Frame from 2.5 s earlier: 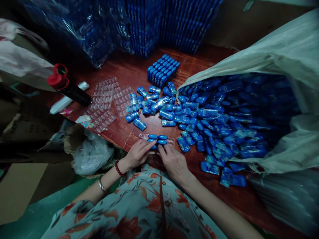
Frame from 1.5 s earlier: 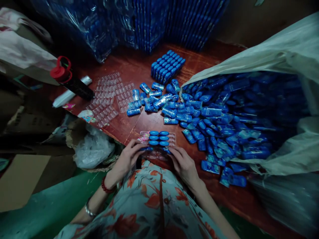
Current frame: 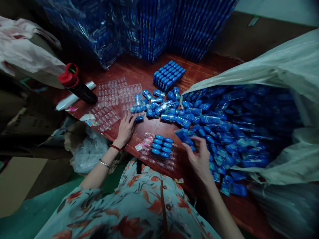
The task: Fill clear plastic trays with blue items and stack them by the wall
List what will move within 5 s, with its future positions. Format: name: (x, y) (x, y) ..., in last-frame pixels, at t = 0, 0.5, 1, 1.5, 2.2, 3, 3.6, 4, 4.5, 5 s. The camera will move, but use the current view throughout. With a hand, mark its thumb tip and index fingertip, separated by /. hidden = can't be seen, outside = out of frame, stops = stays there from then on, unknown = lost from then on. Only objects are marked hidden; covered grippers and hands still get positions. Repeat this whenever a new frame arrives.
small blue packet: (138, 119) (137, 144) (155, 158) (159, 155) (161, 154) stops
small blue packet: (184, 138) (167, 161) (167, 161) (169, 160) (171, 158) stops
small blue packet: hidden hidden hidden (153, 113) (153, 113) (141, 156) (155, 159) (158, 157) stops
small blue packet: hidden hidden hidden (192, 144) (192, 157) (170, 165) (166, 165) (169, 164) (172, 160) (172, 160)
small blue packet: hidden hidden hidden hidden hidden hidden hidden hidden (189, 133) (194, 142)
left hand: (134, 122)/(137, 116) (135, 147)/(134, 143) (150, 161)/(157, 156) (157, 163)/(164, 158) (171, 123)/(172, 116) (141, 158)/(141, 151) (150, 163)/(157, 160) (151, 160)/(162, 158) (168, 124)/(172, 121) (173, 118)/(178, 114)
right hand: (185, 143)/(188, 136) (173, 169)/(167, 162) (168, 165)/(162, 161) (176, 163)/(171, 155) (193, 161)/(193, 155) (175, 173)/(169, 163) (168, 169)/(163, 163) (167, 169)/(162, 161) (188, 128)/(190, 122) (194, 143)/(192, 138)

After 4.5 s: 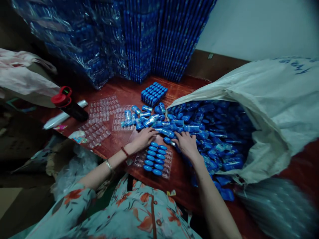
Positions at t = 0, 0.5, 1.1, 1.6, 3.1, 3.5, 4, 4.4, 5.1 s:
small blue packet: hidden (159, 126) (137, 142) (138, 146) (139, 141) stops
small blue packet: (174, 143) (178, 151) (169, 147) (167, 150) (165, 144) stops
small blue packet: hidden hidden hidden hidden (135, 117) (129, 151) (137, 146) stops
small blue packet: hidden hidden hidden hidden (153, 117) (178, 153) (165, 150) stops
left hand: (156, 136)/(159, 133) (159, 130)/(164, 127) (134, 137)/(136, 135) (135, 148)/(140, 144) (137, 124)/(141, 120) (125, 152)/(126, 149) (134, 150)/(140, 149) (136, 150)/(143, 146) (136, 129)/(140, 125)
right hand: (173, 138)/(175, 133) (179, 152)/(178, 147) (170, 148)/(169, 144) (173, 152)/(166, 149) (153, 122)/(152, 119) (178, 155)/(179, 150) (169, 154)/(162, 149) (167, 153)/(160, 148) (159, 133)/(156, 129)

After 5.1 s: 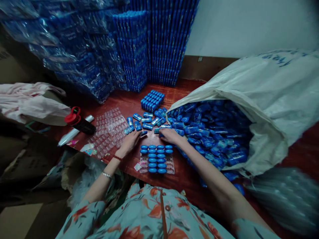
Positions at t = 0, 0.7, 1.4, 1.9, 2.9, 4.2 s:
small blue packet: (143, 134) (141, 156) stops
small blue packet: (159, 131) (177, 161) (170, 158) (169, 158) stops
small blue packet: hidden hidden hidden (157, 126) (137, 158) (140, 159)
left hand: (140, 136)/(143, 131) (138, 160)/(144, 155) (142, 159)/(148, 155) (159, 133)/(162, 129) (135, 161)/(139, 156) (152, 127)/(151, 122)
right hand: (162, 137)/(159, 133) (178, 163)/(177, 159) (169, 161)/(166, 157) (169, 161)/(166, 157) (175, 163)/(171, 159) (174, 141)/(168, 136)

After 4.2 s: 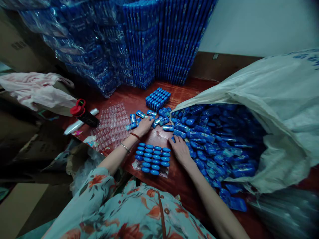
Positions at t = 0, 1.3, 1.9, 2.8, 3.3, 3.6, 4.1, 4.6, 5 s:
small blue packet: (149, 123) (134, 164) (136, 160) (136, 162) (136, 162) (136, 162) hidden hidden hidden
small blue packet: (174, 139) (165, 168) (163, 167) (164, 168) (164, 168) (164, 168) hidden hidden hidden
small blue packet: hidden (139, 123) (139, 123) (134, 131) (130, 170) (135, 167) (135, 163) (131, 163) (131, 164)
small blue packet: hidden hidden (183, 153) (179, 166) (166, 175) (166, 175) (167, 168) (168, 163) (168, 163)
left hand: (153, 126)/(154, 120) (133, 166)/(134, 162) (133, 166)/(138, 159) (135, 133)/(133, 126) (127, 172)/(127, 168) (132, 172)/(137, 164) (131, 164)/(136, 164) (130, 162)/(133, 158) (131, 162)/(133, 157)
right hand: (175, 142)/(169, 137) (171, 172)/(164, 166) (168, 173)/(161, 167) (180, 169)/(179, 163) (172, 181)/(166, 174) (172, 179)/(163, 176) (167, 173)/(164, 168) (171, 170)/(171, 164) (171, 171)/(170, 165)

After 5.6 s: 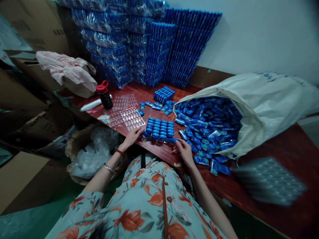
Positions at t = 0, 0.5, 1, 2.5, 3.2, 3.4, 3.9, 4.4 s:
right hand: (176, 140)/(175, 139) (175, 141)/(175, 140) (175, 142)/(174, 140) (171, 142)/(164, 137) (156, 133)/(153, 131) (156, 135)/(153, 133) (156, 134)/(154, 134) (164, 126)/(162, 123)

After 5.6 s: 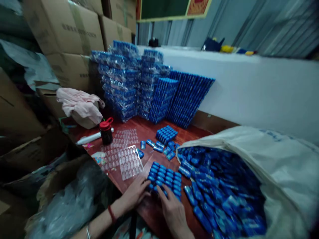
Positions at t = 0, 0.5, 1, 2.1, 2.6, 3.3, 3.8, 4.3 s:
clear plastic tray: (164, 181) (165, 174) (168, 128) stops
clear plastic tray: (130, 162) (130, 162) (130, 162) (152, 178) (157, 190) (157, 190) (157, 190) (163, 203)
left hand: (148, 191)/(153, 182) (150, 172)/(148, 165) unknown
right hand: (165, 196)/(156, 186) (177, 183)/(182, 172) (178, 121)/(176, 123) (163, 182)/(162, 173) (171, 153)/(173, 149) (168, 144)/(170, 143) (175, 171)/(174, 164) (200, 203)/(205, 192)

